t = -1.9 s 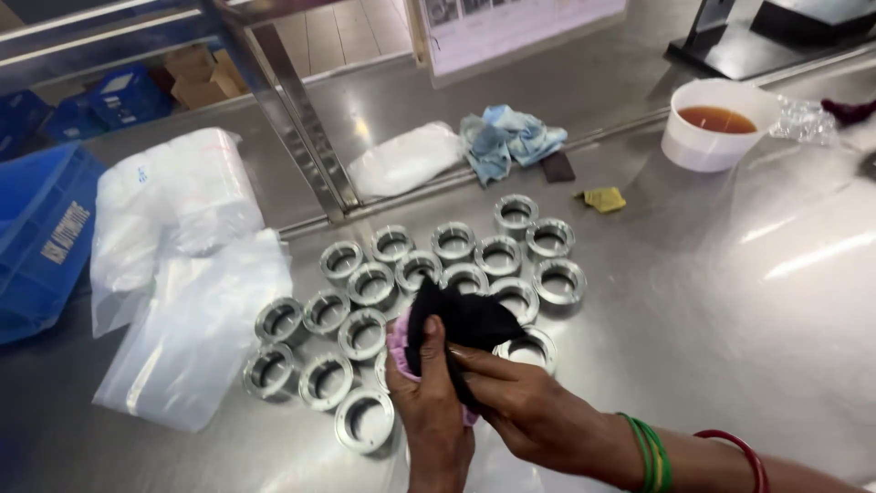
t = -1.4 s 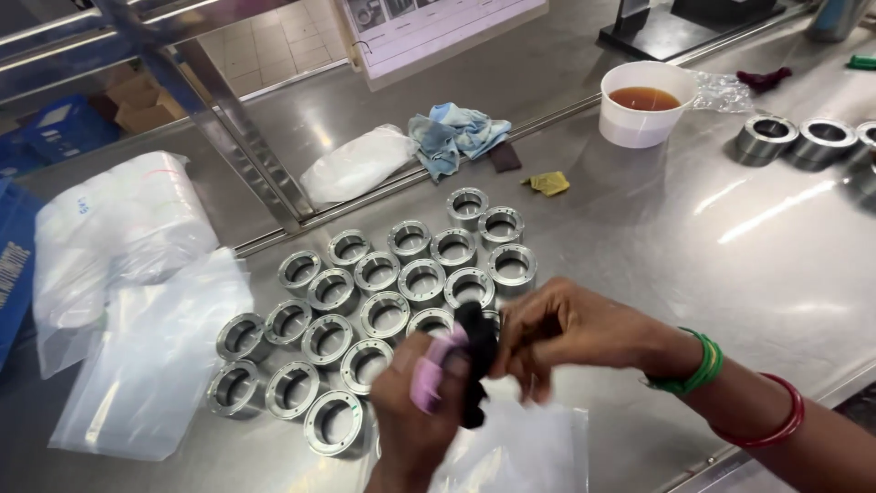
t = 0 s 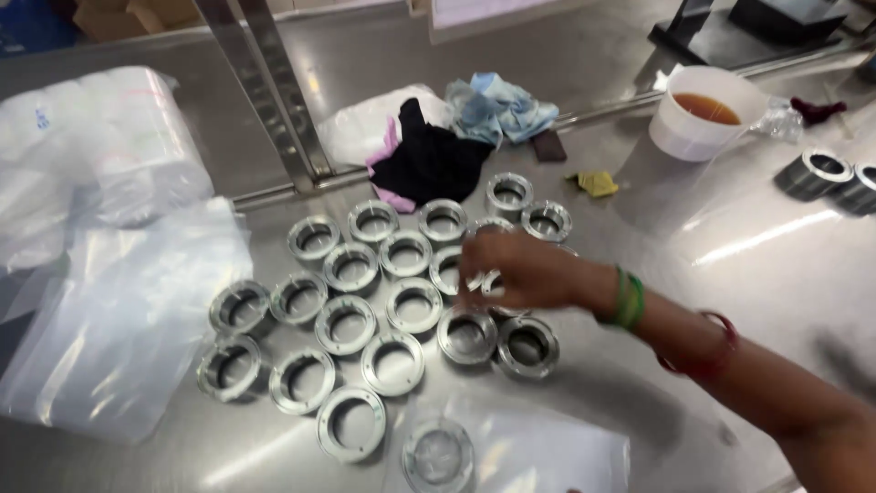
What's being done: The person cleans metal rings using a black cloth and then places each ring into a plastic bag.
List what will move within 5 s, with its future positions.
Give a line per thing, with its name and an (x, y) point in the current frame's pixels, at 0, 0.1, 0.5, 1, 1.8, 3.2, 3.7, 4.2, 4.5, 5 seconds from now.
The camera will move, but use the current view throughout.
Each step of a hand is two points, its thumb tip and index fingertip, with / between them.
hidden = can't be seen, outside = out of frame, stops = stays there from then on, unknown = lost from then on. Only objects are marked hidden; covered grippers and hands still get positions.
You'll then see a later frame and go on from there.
metal ring: (527, 348) (515, 354) (550, 346) (665, 377) (627, 492) (645, 458) (324, 469) outside stops
metal ring: (467, 337) (467, 337) (467, 337) (467, 337) (467, 337) (467, 337) (467, 337) (467, 337) (466, 347) (653, 396)
clear plastic bag: hidden hidden outside outside (520, 492) (642, 463) (325, 474) outside stops
right hand: (463, 309)/(466, 292) (488, 385)/(492, 364) (527, 405)/(521, 371) (631, 418)/(625, 342) outside/(600, 439) (615, 449)/(635, 398) (301, 461)/(303, 440) (410, 340)/(407, 299) (460, 378)/(442, 319) (642, 439)/(622, 373)

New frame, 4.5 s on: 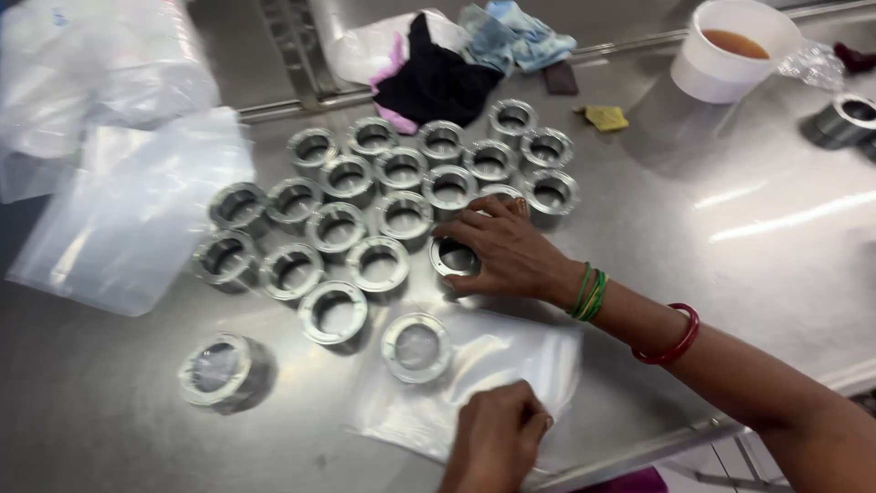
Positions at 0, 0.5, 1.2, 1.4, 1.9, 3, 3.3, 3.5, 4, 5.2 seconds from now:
metal ring: (458, 257) (634, 321) (532, 367) (551, 380) (587, 350) (270, 413) stops
metal ring: (334, 314) (334, 314) (334, 314) (334, 314) (334, 314) (335, 314) (335, 314) (338, 304) (573, 373) (590, 343)
clear plastic bag: (472, 383) (476, 373) (553, 368) (593, 383) (587, 353) (270, 413) stops
clear plastic bag: hidden hidden hidden hidden hidden hidden (474, 407) (470, 399) (484, 369) (589, 342)
left hand: (547, 417)/(541, 416) (539, 378)/(537, 387) (603, 382)/(592, 400) (560, 404)/(552, 361) (602, 376)/(565, 349) unknown
right hand: (451, 288)/(439, 232) (617, 356)/(610, 302) (556, 383)/(573, 323) (573, 385)/(561, 361) (577, 392)/(595, 337) (323, 359)/(301, 330) (340, 368)/(306, 309) (332, 340)/(314, 286) (580, 380)/(556, 334) (579, 388)/(599, 315)

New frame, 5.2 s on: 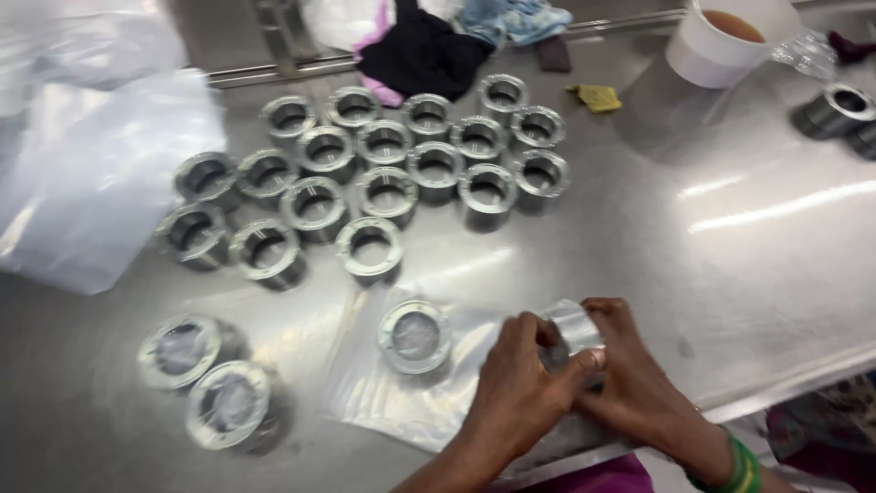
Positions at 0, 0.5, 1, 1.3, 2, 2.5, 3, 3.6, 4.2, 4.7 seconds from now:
metal ring: (571, 340) (270, 311) (132, 367) stops
metal ring: (370, 249) (370, 249) (370, 249) (347, 260) (553, 284) (535, 358) (525, 349) (534, 277) (262, 355) (262, 355)
clear plastic bag: (571, 340) (271, 310) (132, 367) stops
clear plastic bag: hidden hidden hidden (454, 380) (430, 378) (524, 367) (559, 376) (535, 277) (262, 355) (262, 355)
left hand: (593, 363)/(547, 335) (606, 445)/(596, 410) unknown
right hand: (558, 386)/(581, 310) (251, 297)/(260, 263) (202, 339)/(199, 295) (331, 307)/(331, 236) (548, 264)/(503, 268) (533, 380)/(529, 319) (557, 375)/(550, 373) (517, 285)/(536, 256) (221, 345)/(203, 293) (263, 280)/(264, 230)

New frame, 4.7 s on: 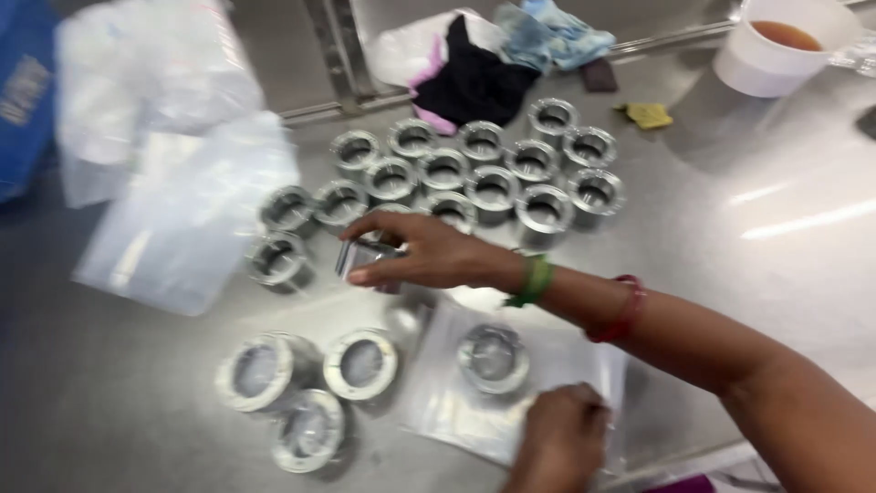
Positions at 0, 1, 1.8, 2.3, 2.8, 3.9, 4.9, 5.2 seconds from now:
metal ring: (370, 260) (598, 359) (621, 306) (302, 312) (323, 310) stops
metal ring: (449, 214) (449, 214) (449, 214) (449, 214) (409, 267) (583, 365) (605, 347) (620, 320)
clear plastic bag: (520, 390) (609, 372) (621, 305) (306, 311) (323, 310) stops
clear plastic bag: hidden hidden hidden hidden (545, 389) (567, 391) (602, 352) (621, 319)
left hand: (606, 416)/(604, 412) (656, 371)/(650, 377) (647, 400)/(611, 350) unknown
right hand: (365, 289)/(353, 243) (610, 371)/(601, 342) (613, 294)/(623, 267) (307, 285)/(311, 273) (416, 305)/(394, 268) (587, 346)/(589, 323) (627, 397)/(618, 363) (605, 317)/(617, 286)

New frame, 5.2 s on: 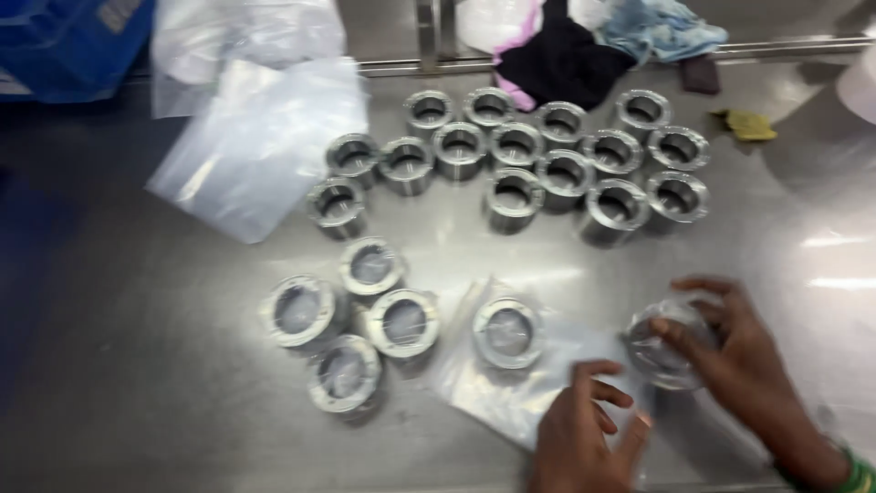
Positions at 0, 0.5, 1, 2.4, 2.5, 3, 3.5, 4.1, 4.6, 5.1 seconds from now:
metal ring: (671, 342) (353, 274) (343, 262) stops
metal ring: (513, 197) (513, 197) (509, 232) (648, 391) (637, 384) (661, 384) (552, 269) (411, 261) stops
metal ring: (615, 210) (615, 210) (615, 210) (615, 210) (615, 210) (615, 210) (615, 210) (615, 210) (651, 300) (713, 321)
clear plastic bag: (671, 342) (354, 274) (343, 262) stops
clear plastic bag: hidden hidden (542, 391) (677, 406) (679, 420) (658, 386) (553, 269) (411, 263) stops
left hand: (638, 420)/(617, 378) (645, 445)/(630, 423) unknown
right hand: (654, 336)/(673, 308) (340, 251)/(340, 240) (492, 261)/(499, 223) (642, 423)/(636, 396) (654, 429)/(647, 414) (640, 423)/(670, 360) (540, 245)/(547, 237) (558, 238)/(583, 168) (619, 341)/(628, 267) (683, 369)/(715, 279)

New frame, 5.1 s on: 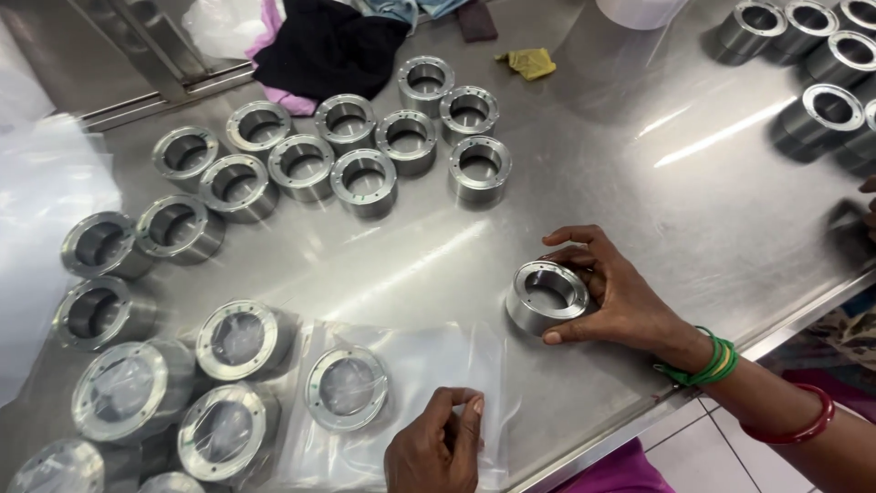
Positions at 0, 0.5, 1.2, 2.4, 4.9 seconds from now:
metal ring: (547, 296) (571, 284) (603, 313) (590, 263) hidden
yellow abrasive pad: (530, 63) (530, 63) (530, 63) (706, 296) hidden
left hand: (476, 400)/(472, 396) (502, 390)/(459, 374) (591, 389)/(589, 293) (597, 322)/(563, 232) unknown
right hand: (548, 341)/(549, 238) (593, 285)/(562, 236) (636, 254)/(539, 277) (661, 309)/(668, 275) (638, 60)/(654, 39)

